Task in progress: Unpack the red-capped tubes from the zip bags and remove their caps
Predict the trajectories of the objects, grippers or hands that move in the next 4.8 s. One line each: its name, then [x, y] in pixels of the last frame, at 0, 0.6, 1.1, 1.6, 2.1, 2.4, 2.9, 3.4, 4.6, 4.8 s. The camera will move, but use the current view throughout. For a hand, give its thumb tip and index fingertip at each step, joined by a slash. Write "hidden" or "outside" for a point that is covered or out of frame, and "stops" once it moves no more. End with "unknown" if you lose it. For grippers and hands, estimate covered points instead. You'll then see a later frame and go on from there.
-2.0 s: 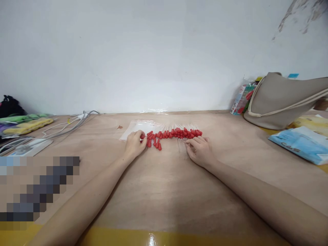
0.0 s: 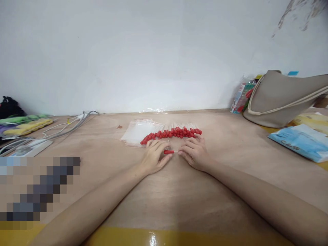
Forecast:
red rubber cap: [169, 152] [169, 156] [169, 159] [151, 145] [137, 134] [139, 137] hidden hidden hidden hidden
clear glass tube: [180, 152] [178, 156] [176, 158] [182, 152] [179, 144] hidden hidden hidden hidden hidden
left hand: [171, 154]/[171, 149] [172, 157]/[173, 157] [171, 160]/[171, 160] [154, 146]/[156, 148] [142, 133]/[141, 129] [143, 133]/[142, 135] [153, 139]/[154, 138] [153, 131]/[152, 131] [160, 134]/[157, 136] [157, 130]/[155, 132]
right hand: [179, 151]/[180, 152] [178, 157]/[176, 159] [182, 161]/[174, 159] [186, 153]/[180, 150] [182, 147]/[180, 147] [177, 152]/[178, 145] [186, 147]/[188, 152] [188, 151]/[185, 152] [173, 150]/[173, 153] [173, 147]/[173, 143]

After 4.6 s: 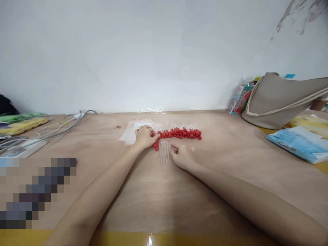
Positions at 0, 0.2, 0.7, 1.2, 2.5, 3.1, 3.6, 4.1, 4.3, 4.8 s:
red rubber cap: [155, 135] [158, 130] [166, 156] [168, 157] [155, 158] [137, 138] hidden hidden hidden hidden
clear glass tube: hidden hidden [179, 154] [178, 157] [189, 151] [180, 143] hidden hidden hidden hidden
red rubber cap: hidden hidden hidden hidden hidden hidden [151, 135] [149, 133] [147, 127] [158, 151]
left hand: [159, 135]/[156, 137] [157, 131]/[154, 132] [163, 159]/[162, 156] [170, 161]/[172, 150] [156, 157]/[159, 159] [143, 138]/[140, 133] [144, 133]/[141, 134] [150, 134]/[145, 136] [147, 128]/[143, 131] [153, 153]/[154, 155]
right hand: [173, 151]/[172, 154] [173, 148]/[172, 143] [186, 155]/[184, 142] [178, 160]/[172, 157] [192, 156]/[185, 153] [186, 147]/[183, 146] [175, 154]/[174, 149] [166, 166]/[167, 143] [162, 168]/[163, 141] [177, 162]/[177, 141]

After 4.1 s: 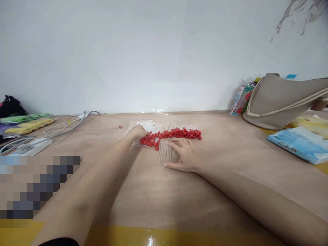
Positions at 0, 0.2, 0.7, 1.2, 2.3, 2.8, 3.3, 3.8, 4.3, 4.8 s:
red rubber cap: [150, 133] [147, 127] [158, 151] [166, 159] [168, 162] [167, 164] [141, 128] hidden hidden hidden
clear glass tube: hidden hidden [169, 142] [180, 152] [174, 162] [175, 164] [184, 142] [182, 144] hidden hidden
left hand: [151, 134]/[146, 136] [148, 128]/[144, 131] [153, 152]/[154, 154] [163, 159]/[162, 161] [169, 163]/[165, 168] [166, 165]/[163, 169] [140, 132]/[144, 128] [149, 130]/[145, 132] [154, 134]/[150, 134] [157, 132]/[158, 132]
right hand: [166, 165]/[167, 143] [162, 167]/[163, 141] [177, 162]/[176, 141] [193, 150]/[184, 142] [177, 164]/[176, 164] [181, 166]/[178, 165] [190, 145]/[185, 142] [186, 146]/[184, 146] [178, 149]/[180, 148] [188, 142]/[187, 134]

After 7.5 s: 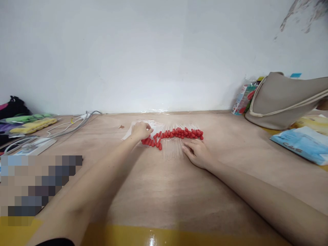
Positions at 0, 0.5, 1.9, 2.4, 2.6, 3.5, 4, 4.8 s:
red rubber cap: hidden [156, 134] [170, 160] [169, 163] [159, 155] hidden hidden hidden
clear glass tube: hidden hidden [177, 160] [176, 163] [186, 149] [185, 144] hidden hidden
red rubber cap: hidden hidden [159, 134] [159, 134] [159, 134] [159, 134] [156, 127] [168, 155]
left hand: [153, 130]/[151, 131] [156, 132]/[152, 134] [172, 162]/[172, 160] [170, 166]/[170, 164] [160, 156]/[161, 155] [158, 131]/[155, 133] [156, 127]/[153, 128] [169, 158]/[168, 154]
right hand: [184, 148]/[186, 151] [185, 146]/[180, 144] [181, 162]/[176, 161] [183, 165]/[178, 163] [190, 154]/[185, 152] [190, 147]/[186, 146] [187, 148]/[183, 147] [180, 158]/[177, 155]

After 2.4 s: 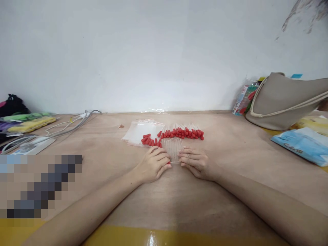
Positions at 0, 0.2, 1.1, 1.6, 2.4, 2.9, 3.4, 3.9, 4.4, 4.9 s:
red rubber cap: [169, 163] [159, 155] hidden hidden hidden hidden hidden hidden hidden hidden
clear glass tube: [176, 163] [187, 149] [185, 144] hidden hidden hidden hidden hidden hidden hidden
red rubber cap: [159, 134] [159, 134] [159, 134] [157, 127] [168, 155] [169, 162] [156, 155] [149, 135] hidden hidden
clear glass tube: hidden hidden hidden hidden [178, 156] [176, 162] [188, 149] [191, 142] hidden hidden
red rubber cap: hidden hidden hidden hidden hidden hidden hidden [162, 136] [162, 136] [159, 129]
left hand: [170, 166]/[171, 164] [160, 156]/[161, 155] [158, 131]/[155, 132] [156, 126]/[153, 128] [169, 158]/[169, 154] [170, 164]/[171, 163] [158, 156]/[160, 155] [151, 135]/[151, 130] [159, 132]/[156, 133] [159, 128]/[155, 132]
right hand: [184, 165]/[178, 163] [191, 154]/[185, 152] [190, 147]/[186, 146] [188, 148]/[184, 147] [181, 158]/[177, 155] [182, 162]/[177, 162] [191, 153]/[186, 152] [196, 146]/[193, 144] [188, 148]/[186, 147] [186, 148]/[185, 147]

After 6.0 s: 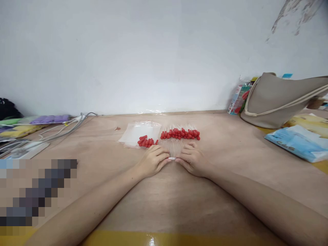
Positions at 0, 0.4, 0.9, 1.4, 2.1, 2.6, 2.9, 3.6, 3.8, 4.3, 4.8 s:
red rubber cap: [167, 159] [168, 161] [153, 147] [141, 136] hidden hidden hidden hidden hidden hidden hidden
clear glass tube: [174, 159] [175, 161] [187, 144] [189, 143] hidden hidden hidden hidden hidden hidden hidden
red rubber cap: hidden hidden hidden [162, 136] [162, 136] [158, 129] [162, 145] [168, 157] [170, 158] [170, 160] [169, 163]
clear glass tube: hidden hidden hidden hidden hidden hidden [174, 141] [175, 157] [175, 158] [175, 160] [175, 163]
left hand: [170, 161]/[171, 158] [169, 162]/[168, 162] [151, 148]/[153, 150] [145, 137]/[143, 133] [165, 132]/[159, 135] [157, 130]/[155, 133] [159, 148]/[157, 150] [170, 160]/[171, 154] [170, 160]/[171, 157] [171, 162]/[170, 162] [169, 163]/[169, 166]
right hand: [177, 159]/[178, 161] [180, 162]/[178, 162] [191, 149]/[188, 150] [193, 145]/[189, 146] [185, 148]/[186, 150] [186, 145]/[184, 141] [188, 144]/[189, 131] [178, 158]/[177, 158] [177, 160]/[174, 158] [178, 162]/[175, 163] [179, 165]/[175, 166]

